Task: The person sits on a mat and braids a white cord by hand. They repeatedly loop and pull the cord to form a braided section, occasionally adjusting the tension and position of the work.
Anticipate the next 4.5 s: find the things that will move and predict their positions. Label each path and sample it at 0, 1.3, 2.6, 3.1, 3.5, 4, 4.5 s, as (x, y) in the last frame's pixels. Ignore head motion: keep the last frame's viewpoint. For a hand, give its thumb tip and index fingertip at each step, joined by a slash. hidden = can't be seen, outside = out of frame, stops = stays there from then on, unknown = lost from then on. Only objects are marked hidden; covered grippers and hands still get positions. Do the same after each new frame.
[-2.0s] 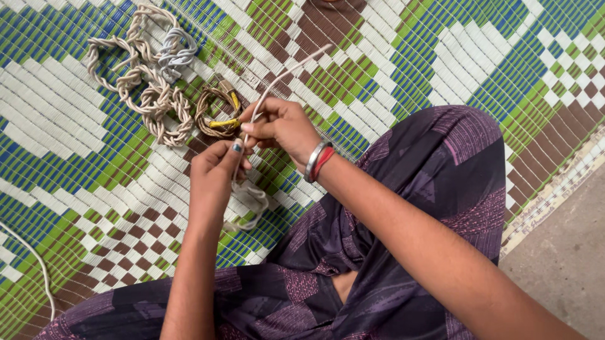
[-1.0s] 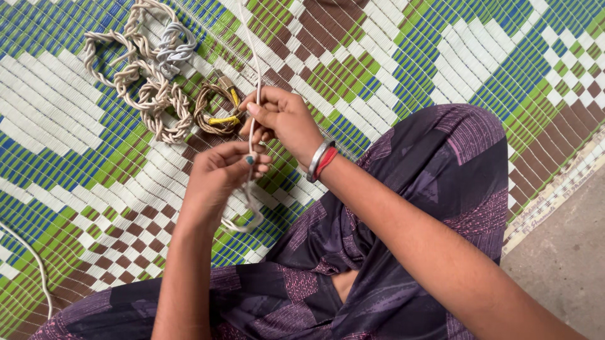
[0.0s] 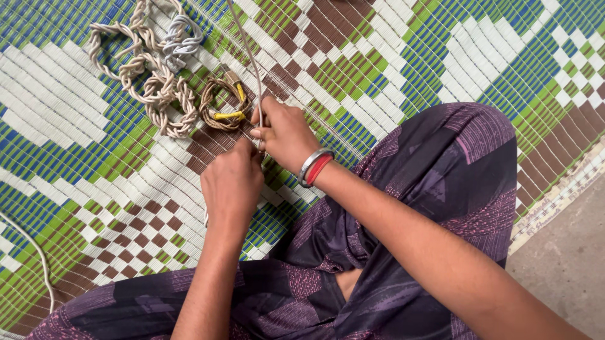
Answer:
white cord with a braided loop: (258, 151) (268, 158) (260, 150) (263, 151) (253, 169) (257, 165) (253, 182)
left hand: (256, 152)/(249, 155) (266, 164)/(263, 163) (264, 154)/(272, 154) (267, 153)/(276, 156) (258, 139)/(269, 145) (264, 139)/(271, 147) (264, 147)/(270, 139)
right hand: (256, 131)/(260, 123) (274, 93)/(271, 98) (269, 95)/(270, 94) (284, 75)/(282, 78) (268, 90)/(263, 92) (272, 84)/(264, 88) (273, 82)/(264, 84)

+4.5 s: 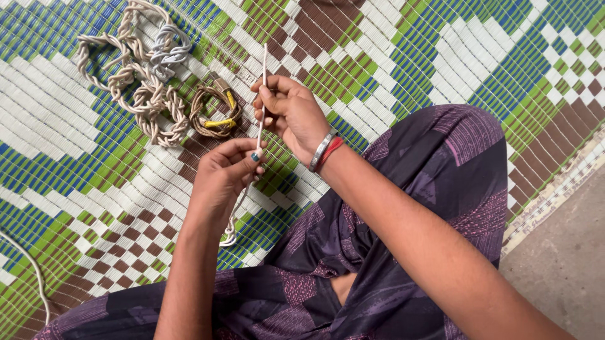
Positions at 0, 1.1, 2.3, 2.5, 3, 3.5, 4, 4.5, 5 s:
white cord with a braided loop: (246, 187) (245, 173) (222, 153) (196, 137) (205, 139) (223, 147) (241, 169) (222, 126) (210, 126)
left hand: (256, 152)/(262, 144) (255, 147)/(265, 161) (228, 156)/(209, 140) (191, 147)/(175, 126) (193, 138)/(185, 135) (189, 132)/(209, 135) (227, 144)/(236, 153) (216, 136)/(197, 112) (184, 131)/(202, 109)
right hand: (263, 88)/(255, 90) (267, 86)/(262, 79) (237, 134)/(256, 130) (234, 113)/(265, 125) (239, 115)/(247, 115) (249, 124)/(252, 130) (244, 166)/(248, 166) (232, 146)/(227, 140) (244, 136)/(246, 139)

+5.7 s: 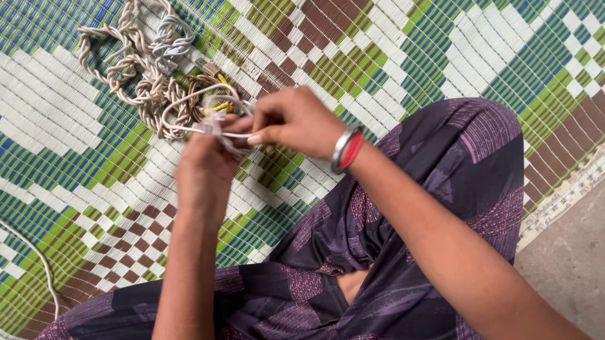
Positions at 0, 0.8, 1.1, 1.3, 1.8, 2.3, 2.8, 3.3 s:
white cord with a braided loop: (210, 121) (275, 169) (257, 167) (254, 166) (233, 164) (235, 147) (245, 145) (260, 149)
left hand: (208, 128)/(226, 120) (260, 157)/(257, 176) (202, 122)/(236, 124) (188, 118)/(226, 122) (202, 120)/(204, 148) (202, 120)/(206, 139) (221, 133)/(224, 143) (234, 134)/(255, 145)
right hand: (249, 139)/(257, 136) (253, 138)/(239, 126) (274, 100)/(282, 93) (304, 78)/(310, 74) (292, 65)/(283, 73) (247, 137)/(255, 121) (251, 118)/(267, 99) (262, 114)/(267, 92)

